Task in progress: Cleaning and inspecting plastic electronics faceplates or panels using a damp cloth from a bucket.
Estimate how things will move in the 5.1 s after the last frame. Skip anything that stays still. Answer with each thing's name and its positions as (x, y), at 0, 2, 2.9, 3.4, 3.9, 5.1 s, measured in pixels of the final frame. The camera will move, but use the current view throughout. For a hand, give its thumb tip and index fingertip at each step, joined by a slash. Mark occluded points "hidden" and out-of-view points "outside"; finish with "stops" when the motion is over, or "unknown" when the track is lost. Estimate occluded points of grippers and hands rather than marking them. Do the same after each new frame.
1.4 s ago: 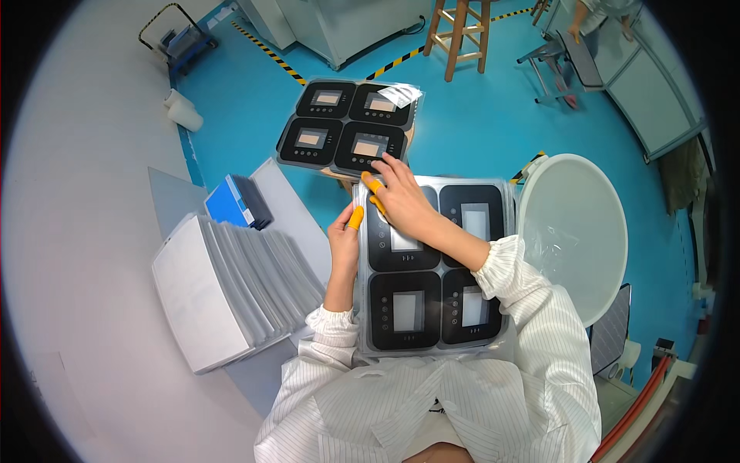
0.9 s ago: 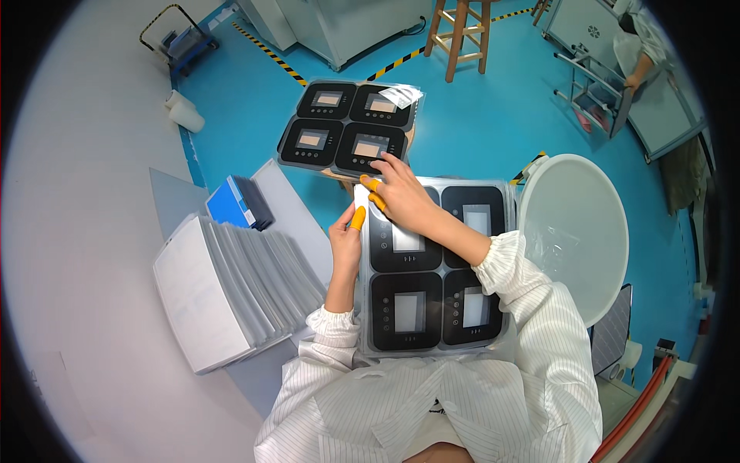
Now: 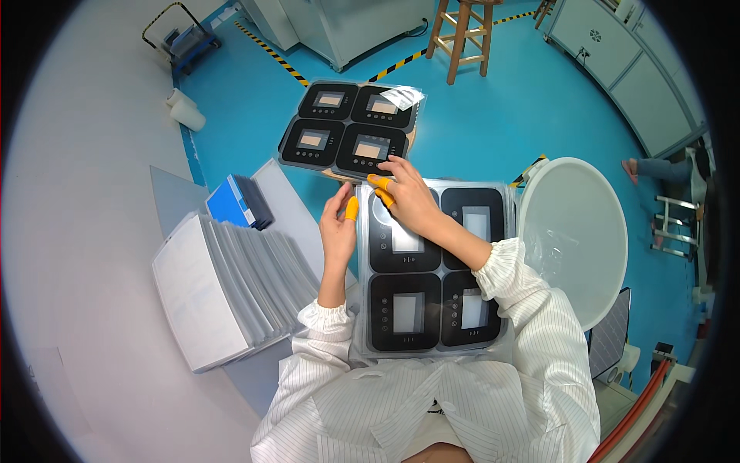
sheet of four black faceplates: (442, 272) (442, 275) (263, 61) (364, 83) (351, 111) (350, 121)
clear protective film: hidden (435, 270) (576, 261) (544, 266) (542, 271) hidden
left hand: (352, 208)/(348, 186) (344, 198)/(352, 187) (205, 110)/(207, 100) (275, 117)/(278, 109) (271, 135)/(277, 130) (281, 173)/(283, 155)
right hand: (385, 192)/(377, 180) (391, 227)/(392, 218) (634, 259)/(633, 255) (550, 274)/(546, 277) (571, 261)/(568, 259) (574, 255)/(571, 252)

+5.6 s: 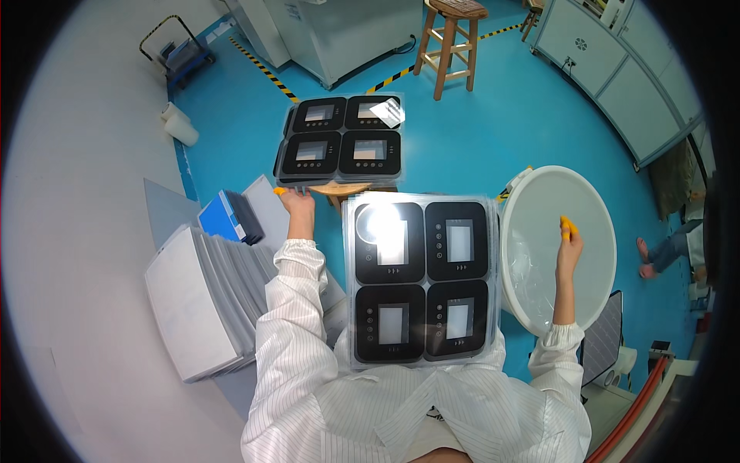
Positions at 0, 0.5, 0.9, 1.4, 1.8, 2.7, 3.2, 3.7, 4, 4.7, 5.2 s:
sheet of four black faceplates: (425, 282) (425, 282) (425, 282) (425, 282) (425, 282) (297, 175) (325, 83) (340, 116) (342, 139) (347, 146) (347, 146)
clear protective film: hidden hidden hidden hidden (418, 284) (460, 203) (517, 266) (527, 279) (529, 288) (514, 279) (548, 271)
left hand: (281, 189)/(283, 178) (344, 246)/(349, 229) (348, 248)/(345, 224) (350, 243)/(346, 224) (337, 240)/(335, 222) (188, 203)/(196, 193) (252, 151)/(253, 145) (274, 166)/(275, 159) (269, 181)/(275, 177) (279, 214)/(279, 198) (300, 212)/(304, 203)
right hand: (564, 225)/(562, 218) (389, 215)/(380, 196) (369, 221)/(358, 204) (374, 218)/(364, 204) (374, 232)/(373, 225) (559, 238)/(548, 237) (506, 286)/(504, 287) (534, 308)/(530, 303) (544, 319)/(540, 306) (508, 286)/(505, 286) (556, 284)/(553, 278)

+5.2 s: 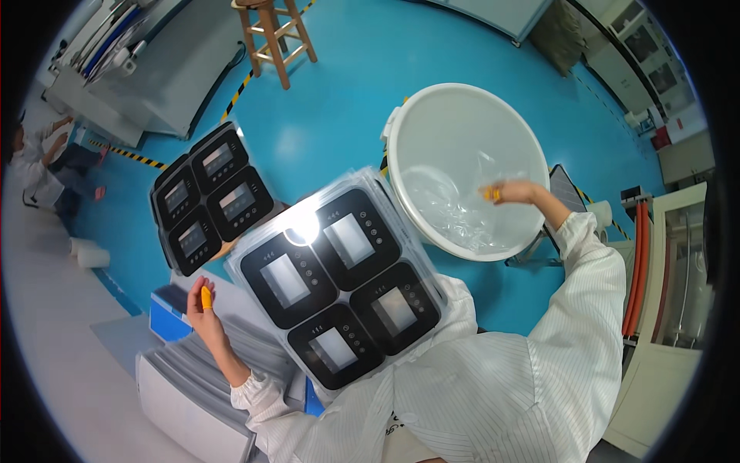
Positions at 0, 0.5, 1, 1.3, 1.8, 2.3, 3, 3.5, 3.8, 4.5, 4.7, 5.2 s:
sheet of four black faceplates: (345, 296) (345, 296) (345, 296) (345, 296) (345, 296) (345, 296) (336, 305) (165, 208) (146, 141) (175, 191) (175, 220) (175, 220)
clear protective film: (472, 197) (467, 172) (445, 210) hidden hidden hidden hidden hidden hidden hidden hidden hidden
clear protective film: hidden hidden hidden hidden hidden hidden (310, 321) (379, 170) (457, 207) (470, 217) hidden hidden
left hand: (204, 288)/(203, 278) (446, 200)/(462, 156) (386, 264)/(398, 231) (259, 299)/(251, 275) (261, 293)/(231, 274) (266, 290)/(236, 272) (227, 261)/(245, 254) (110, 258)/(112, 240) (120, 230)/(120, 208) (169, 257)/(166, 245) (162, 279)/(159, 275) (248, 278)/(233, 266)
right hand: (488, 201)/(483, 196) (477, 225)/(470, 217) (518, 154)/(516, 138) (340, 203)/(322, 193) (262, 263)/(241, 250) (262, 271)/(247, 257) (258, 279)/(250, 278) (514, 114)/(506, 112) (507, 176)/(517, 169) (499, 140)/(493, 133) (456, 132)/(448, 124) (263, 254)/(244, 242)

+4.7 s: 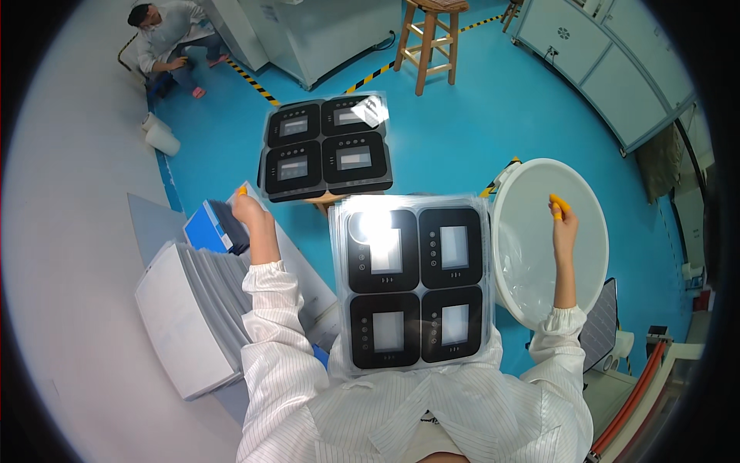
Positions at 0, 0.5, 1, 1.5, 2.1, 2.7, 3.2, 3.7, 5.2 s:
sheet of four black faceplates: (420, 291) (420, 291) (420, 291) (420, 291) (420, 291) (403, 281) (211, 201) (302, 116) (331, 139)
clear protective film: hidden hidden hidden hidden (418, 286) (398, 266) (559, 284) (522, 257) hidden
left hand: (243, 191)/(240, 186) (334, 233)/(327, 216) (350, 211)/(359, 211) (352, 206)/(359, 203) (310, 218)/(318, 212) (297, 207)/(313, 211) (174, 253)/(176, 242) (244, 182)/(244, 176) (334, 228)/(323, 209)
right hand: (556, 206)/(553, 196) (366, 220)/(356, 201) (363, 222)/(352, 210) (359, 215)/(355, 205) (384, 258)/(385, 253) (403, 285)/(393, 282) (612, 256)/(610, 250) (524, 279)/(526, 282) (388, 229)/(374, 207)

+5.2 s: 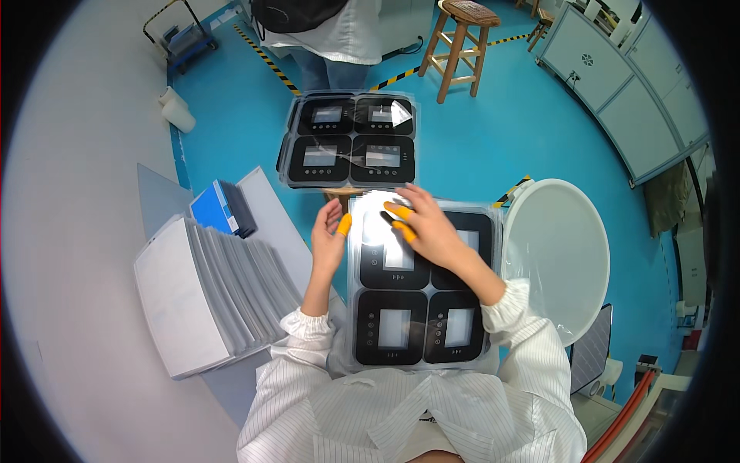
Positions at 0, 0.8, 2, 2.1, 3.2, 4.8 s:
sheet of four black faceplates: (429, 291) (429, 291) (429, 291) (429, 291) (429, 291) (285, 82)
left hand: (346, 221)/(337, 201) (347, 228)/(341, 207) (348, 242)/(349, 209) (348, 243)/(349, 210) (355, 234)/(356, 214) (209, 144)/(212, 131)
right hand: (401, 228)/(390, 204) (375, 224)/(363, 205) (378, 216)/(370, 201) (378, 215)/(371, 200) (370, 215)/(366, 193) (612, 288)/(611, 285)

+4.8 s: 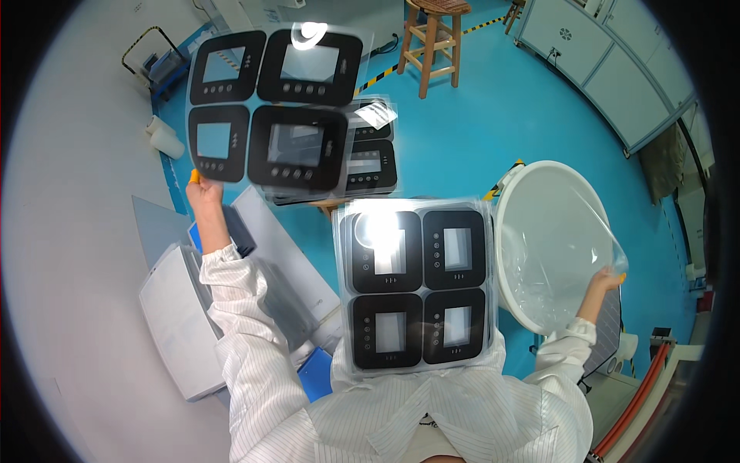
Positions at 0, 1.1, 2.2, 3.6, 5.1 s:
sheet of four black faceplates: (253, 103) (327, 138) (327, 138) (327, 138) hidden
sheet of four black faceplates: (423, 292) (423, 292) (423, 292) (278, 94) (325, 144)
clear protective film: (572, 243) (543, 279) hidden hidden hidden
clear protective film: hidden hidden (421, 291) (581, 248) (535, 271)
left hand: (194, 171)/(195, 159) (244, 184)/(245, 178) (342, 229)/(324, 205) (215, 160)/(215, 154) (336, 231)/(333, 216)
right hand: (620, 265)/(618, 262) (605, 232)/(606, 223) (361, 216)/(360, 209) (611, 273)/(619, 274) (381, 223)/(372, 201)

